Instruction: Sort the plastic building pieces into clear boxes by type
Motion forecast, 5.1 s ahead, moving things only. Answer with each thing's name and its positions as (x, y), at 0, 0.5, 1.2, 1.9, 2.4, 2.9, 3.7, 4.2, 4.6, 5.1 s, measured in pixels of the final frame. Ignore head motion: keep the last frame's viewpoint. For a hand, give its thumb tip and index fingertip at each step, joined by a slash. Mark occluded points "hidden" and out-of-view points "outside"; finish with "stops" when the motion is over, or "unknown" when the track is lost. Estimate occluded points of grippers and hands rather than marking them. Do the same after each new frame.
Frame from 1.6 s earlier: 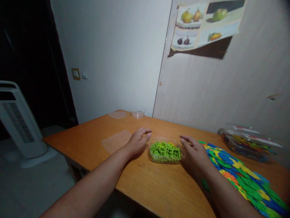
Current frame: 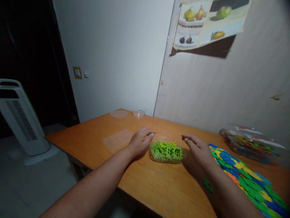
clear rectangular plastic box: (166, 151) (165, 144) (163, 136) (175, 129) (180, 129) (176, 135) stops
heap of green building pieces: (166, 151) (164, 144) (161, 145) stops
green square frame piece: hidden hidden (166, 166) (166, 166) (166, 166) (166, 166) (166, 166) (153, 165) stops
left hand: (154, 136)/(156, 136) (152, 136)/(149, 139) (150, 136)/(150, 135) (150, 137)/(149, 130) (147, 137)/(148, 131) (144, 136)/(144, 131) (152, 139)/(154, 139) (148, 132)/(150, 131) (147, 133)/(149, 133) (147, 134)/(149, 135)
right hand: (184, 142)/(180, 138) (180, 146)/(182, 150) (176, 143)/(177, 145) (185, 140)/(187, 141) (188, 142)/(191, 143) (184, 141)/(187, 143) (171, 174)/(168, 162) (152, 173)/(158, 167) (176, 169)/(177, 162) (179, 173)/(181, 166)

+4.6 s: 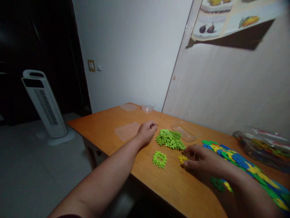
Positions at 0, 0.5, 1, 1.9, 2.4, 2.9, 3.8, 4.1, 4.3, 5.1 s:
yellow square window piece: (184, 160) (185, 162) (160, 157) stops
green square frame piece: hidden hidden hidden (182, 146) (180, 157) (181, 158) (182, 162) stops
lime arch frame piece: hidden hidden hidden hidden hidden (172, 141) (181, 159) (181, 158) (183, 151) (187, 152)
left hand: (156, 127)/(157, 127) (156, 128)/(157, 129) (156, 130)/(158, 130) (159, 134)/(160, 134) (159, 137)/(161, 136) (164, 147)/(163, 136) (169, 147)/(169, 135) (171, 145)/(171, 136) (169, 139)/(169, 134) (167, 135)/(167, 133)
right hand: (184, 163)/(184, 157) (185, 168)/(188, 162) (159, 161)/(160, 152) (180, 143)/(183, 141) (183, 161)/(182, 156) (167, 147)/(170, 138) (187, 169)/(182, 159) (187, 165)/(182, 158) (190, 156)/(188, 160) (188, 156)/(188, 150)

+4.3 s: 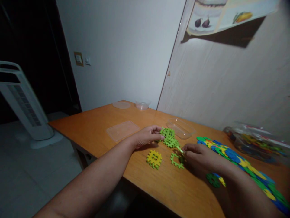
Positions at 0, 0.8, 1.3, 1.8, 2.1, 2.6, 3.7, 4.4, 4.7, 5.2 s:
lime arch frame piece: (179, 150) (183, 150) (185, 151) (180, 155) (177, 157) (177, 161) (177, 161) hidden hidden hidden
green square frame piece: hidden hidden hidden hidden hidden (171, 140) (173, 141) (178, 158) (179, 160) (179, 160)
left hand: (165, 138)/(165, 133) (163, 134)/(163, 132) (162, 134)/(163, 132) (164, 135)/(163, 132) (166, 137)/(166, 133) (170, 144)/(171, 136) (169, 139)/(163, 138) (157, 126)/(155, 128) (158, 133)/(158, 129) (162, 142)/(165, 131)
right hand: (186, 154)/(184, 158) (184, 154)/(184, 148) (189, 157)/(187, 150) (185, 161)/(181, 153) (179, 161)/(178, 151) (167, 146)/(167, 138) (168, 146)/(169, 134) (182, 165)/(180, 157) (181, 153)/(181, 152) (168, 145)/(171, 140)

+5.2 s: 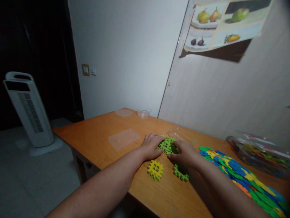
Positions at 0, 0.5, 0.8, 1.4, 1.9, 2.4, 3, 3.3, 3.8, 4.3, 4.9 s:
green slotted square piece: (173, 150) (174, 150) (172, 148) (157, 163) (156, 166) stops
green slotted square piece: hidden hidden hidden hidden (168, 148) (173, 152) (183, 170) (183, 170) (183, 170) hidden hidden
green square building piece: hidden hidden hidden hidden hidden hidden hidden hidden (171, 141) (181, 165) (182, 170)
left hand: (163, 152)/(167, 139) (161, 145)/(162, 138) (155, 153)/(156, 146) (150, 152)/(152, 145) (157, 151)/(161, 142) (165, 149)/(164, 141) (157, 144)/(159, 136) (160, 149)/(162, 136) (160, 147)/(160, 138) (163, 145)/(161, 135) (167, 151)/(166, 138)
right hand: (170, 155)/(172, 149) (177, 153)/(174, 150) (174, 150)/(170, 145) (161, 169)/(157, 161) (163, 153)/(161, 140) (174, 160)/(171, 147) (184, 156)/(181, 149) (174, 147)/(172, 138) (171, 145)/(170, 138) (185, 169)/(183, 160) (166, 152)/(161, 142)

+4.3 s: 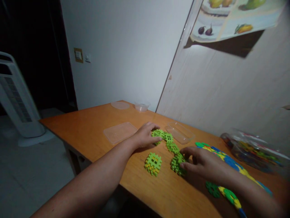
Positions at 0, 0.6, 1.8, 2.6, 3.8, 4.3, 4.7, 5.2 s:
green square frame piece: hidden (160, 137) (154, 162) hidden hidden hidden hidden hidden
green square window piece: hidden hidden (172, 146) (155, 160) (155, 162) stops
green square window piece: hidden hidden hidden hidden (170, 141) (163, 134) (171, 143) (180, 162)
left hand: (161, 140)/(160, 130) (165, 146)/(164, 133) (164, 148)/(161, 149) (160, 133)/(157, 136) (155, 135)/(155, 134) (161, 136)/(158, 135) (161, 132)/(160, 132) (159, 129)/(156, 131)
right hand: (183, 164)/(180, 155) (164, 147)/(159, 137) (173, 146)/(177, 145) (159, 169)/(157, 156) (175, 142)/(176, 146) (162, 138)/(163, 131) (179, 153)/(175, 141) (180, 169)/(177, 154)

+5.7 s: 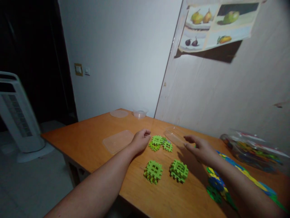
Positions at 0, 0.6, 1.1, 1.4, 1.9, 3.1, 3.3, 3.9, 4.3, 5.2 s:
clear rectangular plastic box: (178, 137) (170, 135) (169, 137) (169, 137) (169, 137) (169, 137) (169, 137) (169, 139) (176, 137) (176, 135)
green square window piece: (168, 146) (168, 146) (168, 146) (168, 146) (162, 149) (160, 153) (156, 164) (154, 170) stops
green square building piece: hidden hidden hidden hidden hidden hidden hidden (150, 143) (150, 143) (168, 152)
left hand: (150, 137)/(151, 134) (155, 145)/(152, 133) (153, 146)/(151, 138) (153, 139)/(150, 137) (149, 138)/(147, 134) (145, 136)/(147, 134) (146, 136)/(148, 133) (140, 134)/(142, 132) (140, 133)/(141, 130) (150, 145)/(151, 139)
right hand: (185, 144)/(183, 138) (171, 143)/(166, 139) (174, 144)/(169, 142) (170, 141)/(166, 139) (163, 151)/(160, 147) (162, 162)/(164, 154) (157, 173)/(163, 163) (169, 144)/(172, 144) (172, 138)/(173, 138) (171, 156)/(170, 149)

